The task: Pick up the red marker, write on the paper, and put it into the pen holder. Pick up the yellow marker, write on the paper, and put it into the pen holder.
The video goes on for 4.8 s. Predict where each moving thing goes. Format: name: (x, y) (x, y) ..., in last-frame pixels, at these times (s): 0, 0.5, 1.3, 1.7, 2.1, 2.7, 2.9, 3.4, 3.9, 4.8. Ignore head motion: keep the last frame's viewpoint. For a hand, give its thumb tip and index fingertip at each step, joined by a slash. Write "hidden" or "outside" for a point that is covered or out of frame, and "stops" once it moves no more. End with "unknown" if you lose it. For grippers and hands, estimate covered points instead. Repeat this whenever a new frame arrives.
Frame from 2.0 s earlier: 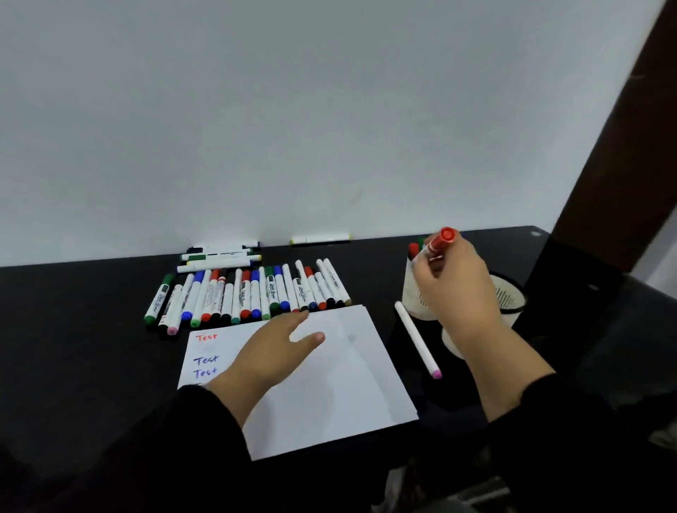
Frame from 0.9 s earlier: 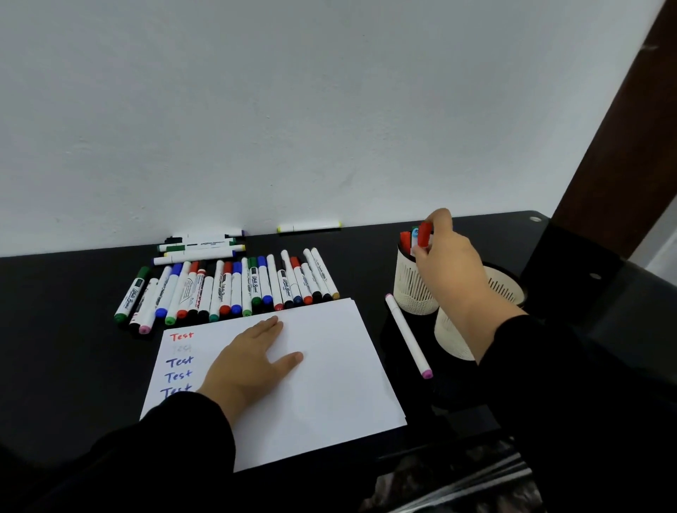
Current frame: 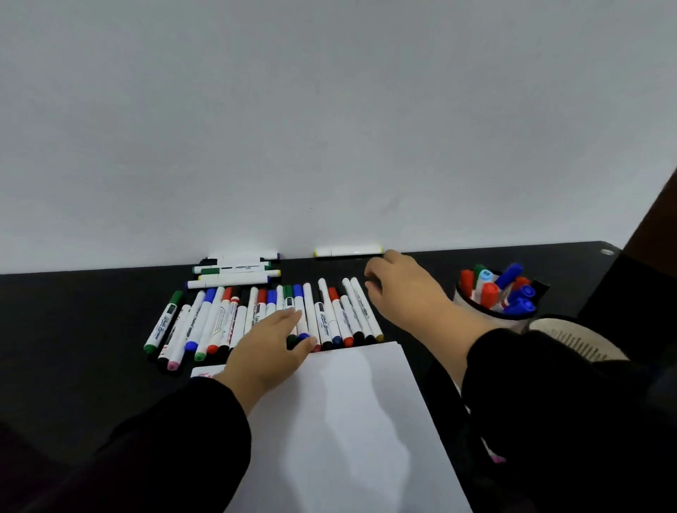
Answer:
white marker with yellow ends: (348, 252) (348, 252) (340, 256) (319, 279) (301, 369) (299, 405) (299, 399) (293, 396) (281, 386) (308, 362)
white cap with yellow end: (323, 253) (323, 253) (319, 258) (292, 280) (259, 384) (236, 445) (237, 441) (238, 438) (226, 431) (199, 429)
left hand: (315, 331)/(300, 302) (302, 315)/(297, 285) (300, 317)/(295, 287) (280, 283)/(275, 275) (246, 386)/(250, 381) (225, 457)/(223, 425) (233, 447)/(232, 411) (227, 437)/(234, 417) (216, 427)/(223, 409) (188, 426)/(193, 404)
right hand: (368, 274)/(367, 267) (344, 261)/(335, 248) (346, 253)/(335, 246) (325, 276)/(311, 265) (302, 378)/(297, 366) (291, 392)/(285, 417) (285, 390)/(278, 412) (264, 389)/(255, 414) (248, 379)/(244, 409) (275, 356)/(268, 378)

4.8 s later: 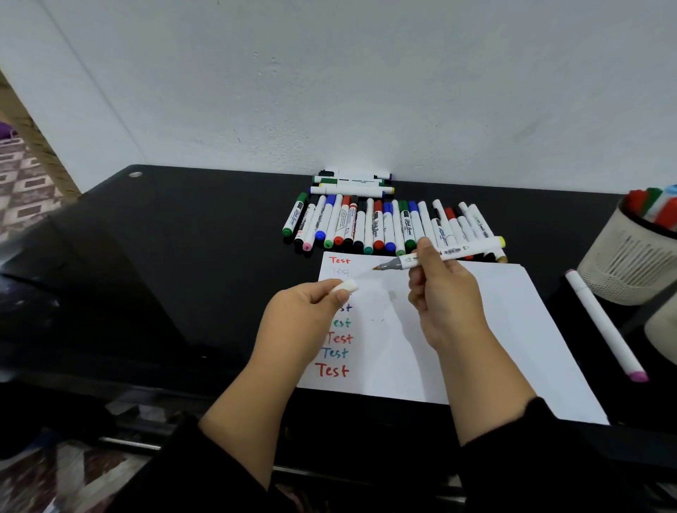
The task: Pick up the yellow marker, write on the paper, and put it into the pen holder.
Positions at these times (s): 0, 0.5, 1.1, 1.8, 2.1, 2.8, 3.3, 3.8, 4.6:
white marker with yellow ends: (444, 254) (432, 224) (413, 233) (413, 235) (416, 236) (422, 235) (425, 234) (414, 233) (400, 239)
white cap with yellow end: (346, 288) (337, 263) (333, 264) (337, 266) (337, 266) (338, 266) (337, 266) (340, 262) (356, 260)
left hand: (344, 279)/(341, 268) (336, 259)/(334, 246) (331, 261)/(329, 249) (335, 261)/(334, 249) (336, 262)/(334, 250) (336, 263)/(335, 250) (335, 263)/(335, 252) (340, 260)/(342, 250) (353, 259)/(354, 245)
right hand: (420, 239)/(413, 256) (391, 216)/(390, 226) (378, 228)/(393, 244) (384, 238)/(399, 246) (385, 238)/(400, 246) (395, 241)/(407, 245) (399, 242)/(412, 244) (375, 228)/(397, 241) (361, 237)/(390, 248)

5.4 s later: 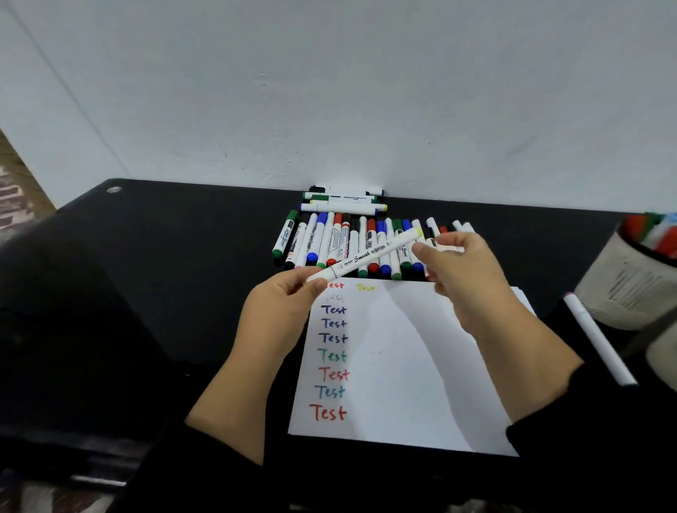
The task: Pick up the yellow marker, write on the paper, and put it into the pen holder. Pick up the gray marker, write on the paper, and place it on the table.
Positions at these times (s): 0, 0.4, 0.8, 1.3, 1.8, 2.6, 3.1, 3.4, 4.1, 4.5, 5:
white marker with yellow ends: (364, 258) (411, 271) (660, 200) outside (675, 215) outside outside stops
white cap with yellow end: (322, 276) (369, 287) hidden hidden hidden hidden hidden hidden hidden hidden hidden
white marker with gray tip and violet ends: (338, 208) (338, 208) (338, 208) (338, 208) (338, 208) (338, 208) (338, 208) (338, 208) (336, 208) (339, 204) (348, 230)
white cap with violet end: (310, 207) (310, 207) (310, 207) (310, 207) (310, 207) (310, 207) (310, 207) (310, 207) (309, 206) (311, 203) (310, 228)
left hand: (323, 272)/(324, 261) (374, 288)/(373, 268) (481, 304)/(458, 267) (465, 326)/(441, 281) (463, 325)/(440, 281) (463, 327)/(441, 283) (439, 292)/(425, 262) (336, 234)/(321, 210) (284, 238)/(271, 222) (285, 238)/(270, 223) (291, 259)/(277, 240)
right hand: (412, 241)/(430, 236) (409, 267)/(405, 249) (627, 205)/(644, 210) outside outside (672, 216)/outside (517, 200)/(518, 205) (404, 208)/(402, 210) (352, 203)/(341, 200) (358, 201)/(347, 194) (365, 231)/(355, 219)

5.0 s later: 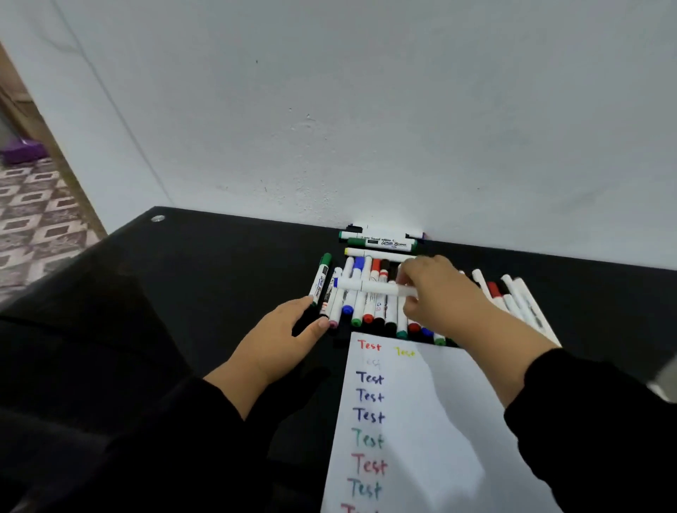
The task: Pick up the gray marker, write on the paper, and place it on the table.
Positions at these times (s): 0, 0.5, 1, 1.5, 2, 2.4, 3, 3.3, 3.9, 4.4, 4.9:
white marker with gray tip and violet ends: (389, 288) (436, 388) (487, 407) (479, 387) (538, 385) (521, 376) (471, 339) (460, 340) (465, 340) (469, 340) (477, 340)
white cap with violet end: (349, 283) (386, 404) (432, 440) (423, 421) (398, 410) (386, 390) (356, 365) (362, 367) stops
left hand: (326, 317)/(313, 291) (381, 394)/(378, 374) (435, 436)/(422, 394) (417, 409)/(414, 391) (391, 398)/(391, 375) (382, 383)/(374, 356) (357, 361)/(353, 344) (360, 364)/(357, 348) stops
right hand: (408, 291)/(398, 275) (465, 395)/(460, 384) (461, 381)/(460, 415) (450, 366)/(444, 387) (497, 358)/(496, 373) (492, 347)/(485, 358) (440, 326)/(437, 345) (424, 327)/(427, 347) (431, 329)/(436, 349) (436, 329)/(442, 350) (447, 331)/(452, 351)

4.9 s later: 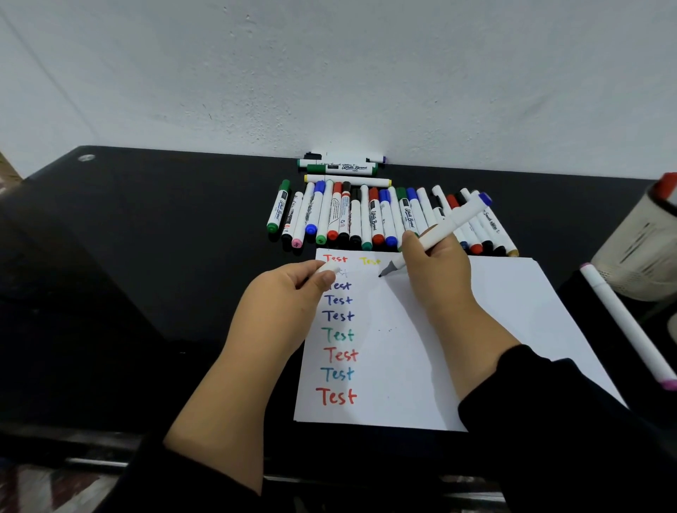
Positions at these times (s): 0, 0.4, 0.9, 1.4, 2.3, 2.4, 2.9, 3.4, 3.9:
white marker with gray tip and violet ends: (437, 235) (443, 234) (427, 225) (401, 242) (420, 294) (441, 304) (622, 309) (622, 334) (615, 323)
white cap with violet end: (330, 269) (332, 272) (343, 270) (336, 271) (351, 280) (374, 284) (590, 265) (594, 293) (590, 290)
left hand: (327, 266)/(323, 254) (332, 269)/(324, 253) (345, 269)/(344, 257) (337, 271)/(338, 251) (349, 272)/(359, 246) (371, 280)/(381, 250) (469, 342)/(422, 275) (471, 346)/(423, 279) (466, 343)/(422, 278)
right hand: (409, 231)/(413, 247) (415, 231)/(418, 247) (391, 216)/(397, 240) (355, 237)/(372, 253) (438, 296)/(435, 288) (453, 307)/(446, 299) (621, 329)/(629, 329) (627, 343)/(623, 326) (602, 323)/(612, 316)

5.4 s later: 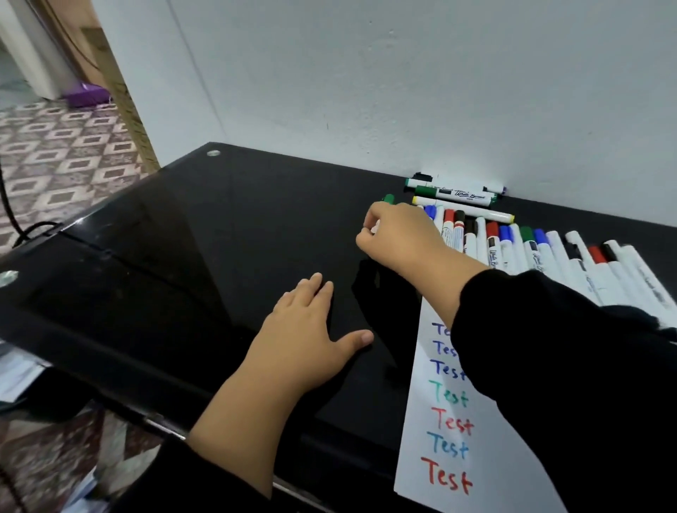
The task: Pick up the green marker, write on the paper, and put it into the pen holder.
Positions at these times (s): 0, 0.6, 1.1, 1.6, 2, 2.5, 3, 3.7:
green-capped whiteboard marker: (379, 220) (566, 346) (635, 388) (608, 363) (604, 356) (596, 349) (578, 340) (567, 339)
left hand: (369, 323)/(328, 267) (496, 348)/(481, 303) (577, 425)/(580, 440) (556, 392)/(565, 415) (553, 392)/(561, 416) (565, 404)/(560, 434) (551, 396)/(550, 426) (549, 372)/(544, 408)
right hand: (363, 224)/(365, 224) outside/(645, 344) (619, 352)/(601, 390) (571, 338)/(577, 373) (571, 330)/(587, 363) (554, 321)/(577, 358) (539, 317)/(557, 349) (539, 323)/(539, 341)

